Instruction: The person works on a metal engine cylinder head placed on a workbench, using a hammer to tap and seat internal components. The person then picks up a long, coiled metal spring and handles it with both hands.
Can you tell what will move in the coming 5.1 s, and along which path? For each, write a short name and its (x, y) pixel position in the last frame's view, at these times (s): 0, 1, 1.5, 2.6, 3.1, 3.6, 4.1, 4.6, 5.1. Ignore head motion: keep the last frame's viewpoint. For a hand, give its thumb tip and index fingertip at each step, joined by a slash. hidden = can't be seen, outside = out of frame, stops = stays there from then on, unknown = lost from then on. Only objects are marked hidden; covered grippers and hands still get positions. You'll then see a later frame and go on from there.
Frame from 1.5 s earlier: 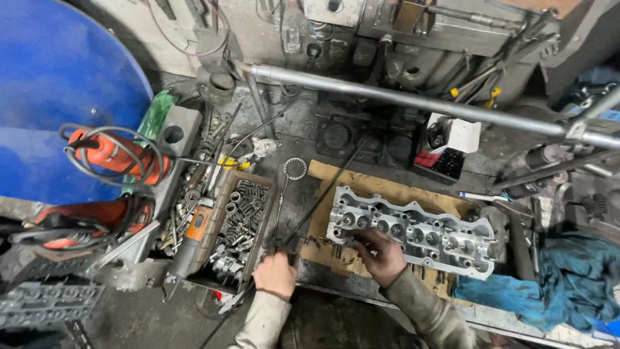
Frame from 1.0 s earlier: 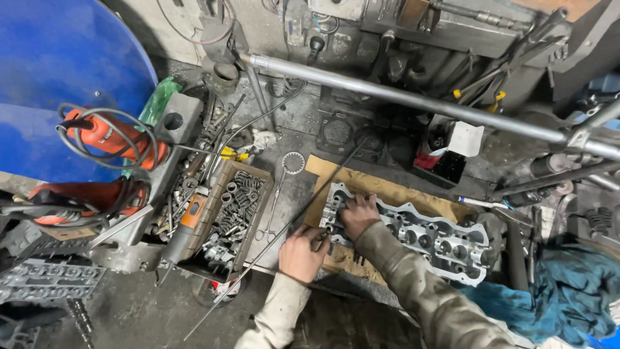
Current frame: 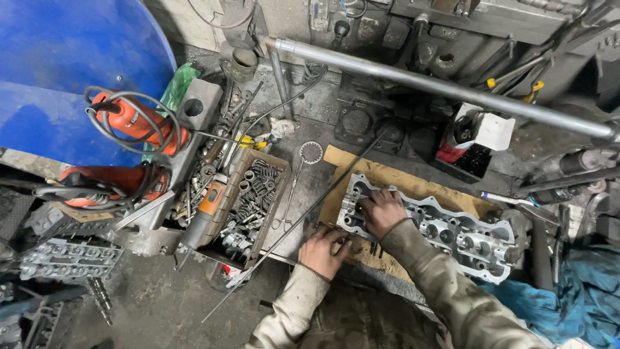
left hand: (348, 243)/(342, 233) (351, 241)/(348, 232) (361, 238)/(354, 230) (313, 246)/(311, 232) (315, 241)/(313, 235) (334, 250)/(332, 239) (368, 240)/(370, 228) (391, 230)/(396, 217) (386, 225)/(390, 217)
right hand: (368, 216)/(364, 201) (374, 232)/(362, 214) (379, 246)/(368, 231) (377, 227)/(381, 223) (375, 240)/(373, 221) (383, 232)/(372, 222) (379, 242)/(382, 229) (418, 229)/(419, 220) (411, 227)/(409, 223)

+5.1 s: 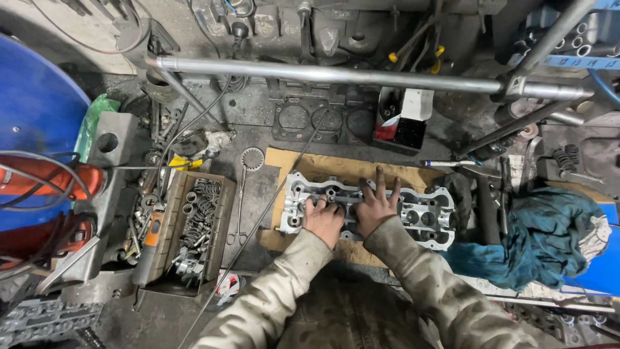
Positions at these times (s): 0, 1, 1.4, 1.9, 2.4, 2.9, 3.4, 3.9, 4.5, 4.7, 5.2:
left hand: (336, 221)/(339, 212) (337, 211)/(337, 207) (339, 211)/(338, 211) (337, 233)/(337, 223) (340, 231)/(338, 222) (330, 234)/(333, 224) (273, 259)/(283, 240) (277, 259)/(285, 246) (284, 280)/(286, 264) (299, 286)/(302, 274) (371, 236)/(372, 226)
right hand: (360, 217)/(358, 214) (375, 232)/(371, 222) (380, 234)/(370, 227) (367, 228)/(359, 215) (399, 227)/(394, 214) (371, 253)/(367, 241) (299, 280)/(294, 249) (302, 262)/(300, 254) (305, 280)/(297, 258) (319, 282)/(313, 268) (399, 231)/(400, 221)

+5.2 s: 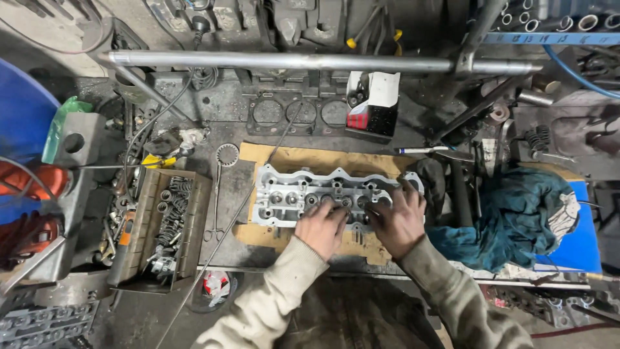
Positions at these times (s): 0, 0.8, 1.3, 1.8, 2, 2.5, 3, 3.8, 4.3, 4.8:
left hand: (342, 220)/(343, 210) (354, 196)/(349, 198) (345, 187)/(356, 182) (386, 179)/(384, 144) (395, 185)/(390, 161) (389, 195)/(389, 171) (260, 242)/(259, 242) (268, 234)/(264, 227) (353, 237)/(351, 230) (400, 196)/(401, 189)
right hand: (369, 213)/(370, 203) (370, 201)/(373, 194) (388, 197)/(373, 184) (396, 187)/(393, 172) (402, 188)/(402, 176) (402, 200)/(399, 190) (390, 204)/(382, 200) (403, 207)/(402, 196) (413, 208)/(412, 199) (423, 203)/(422, 194)

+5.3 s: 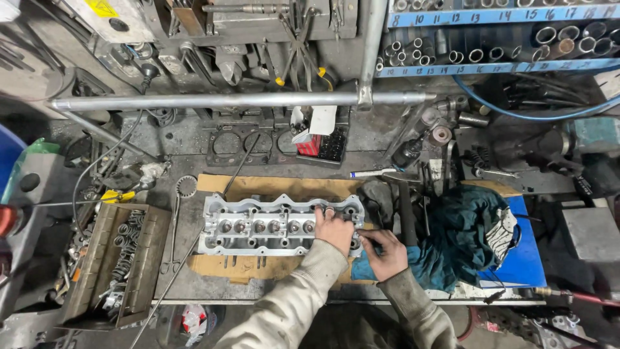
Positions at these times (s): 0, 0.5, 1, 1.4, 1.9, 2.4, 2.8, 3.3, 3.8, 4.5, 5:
steel hammer with dark handle: (407, 218) (407, 218) (407, 218) (407, 218) (407, 218) (413, 212) (417, 207) (443, 165) (512, 249) (362, 235) (360, 233)
steel socket: hidden hidden hidden hidden (441, 41) (354, 202) (343, 207) (349, 213) (347, 221) (339, 224) (339, 224)
left hand: (346, 229)/(344, 232) (343, 214)/(343, 217) (343, 220)/(348, 214) (363, 202)/(362, 197) (384, 197)/(381, 191) (361, 216)/(349, 198) (345, 218)/(339, 203) (347, 223)/(346, 207) (346, 229)/(347, 212) (345, 227)/(341, 217) (344, 227)/(338, 182)
right hand: (362, 239)/(361, 232) (365, 231)/(365, 225) (365, 226)/(367, 220) (407, 132)/(411, 125) (428, 38)/(441, 28) (377, 231)/(383, 216) (400, 198)/(417, 196) (414, 185)/(414, 188) (438, 231)/(438, 237) (356, 255)/(372, 260) (353, 252)/(369, 264)

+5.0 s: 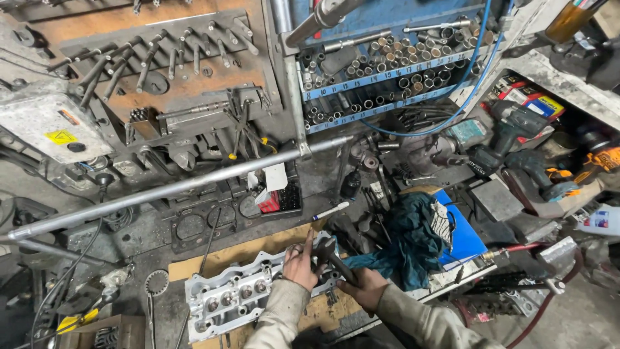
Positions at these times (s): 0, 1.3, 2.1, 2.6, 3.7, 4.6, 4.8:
steel hammer with dark handle: (338, 264) (354, 245) (338, 270) (337, 269) (343, 260) (356, 232) (348, 236)
steel socket: (319, 266) (323, 263) (318, 272) (317, 269) (314, 267) (309, 275) (307, 270)
left hand: (324, 268)/(308, 229) (325, 271)/(311, 232) (322, 270)/(310, 230) (322, 271)/(313, 231) (324, 275)/(306, 235) (314, 283)/(291, 259) (313, 277)/(285, 258)
right hand: (338, 284)/(354, 292) (348, 269)/(355, 280) (344, 294)/(358, 294) (345, 292)/(355, 289) (348, 284)/(353, 275) (365, 254)/(376, 252) (358, 255)/(370, 252)

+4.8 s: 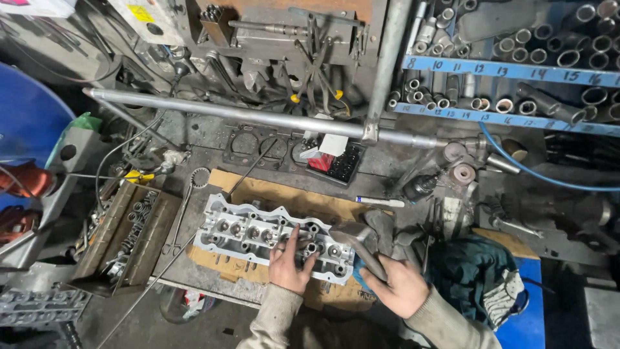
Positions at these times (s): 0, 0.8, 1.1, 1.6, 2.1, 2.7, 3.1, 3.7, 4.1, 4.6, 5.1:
steel hammer with dark handle: (362, 248) (329, 250) (330, 250) (335, 258) (330, 258) (329, 261) (331, 258) (332, 263) (364, 270) (323, 271) (302, 262)
steel socket: (311, 248) (306, 253) (311, 252) (312, 256) (309, 258) (310, 260) (311, 258) (312, 262) (311, 256) (282, 246) (284, 246)
left hand: (315, 256)/(296, 227) (321, 256)/(305, 228) (322, 254)/(306, 229) (324, 255)/(304, 227) (320, 260)/(302, 229) (320, 264)/(303, 230) (320, 260)/(307, 231) (321, 263)/(309, 232) (318, 263)/(298, 232) (288, 256)/(277, 222) (293, 255)/(289, 218)
right hand: (362, 273)/(378, 276) (334, 274)/(348, 275) (333, 275)/(348, 277) (335, 280)/(353, 282) (331, 280)/(346, 285) (330, 282)/(343, 285) (331, 280)/(343, 281) (333, 287)/(346, 286) (349, 297)/(367, 280) (311, 300)/(329, 297) (295, 293)/(314, 289)

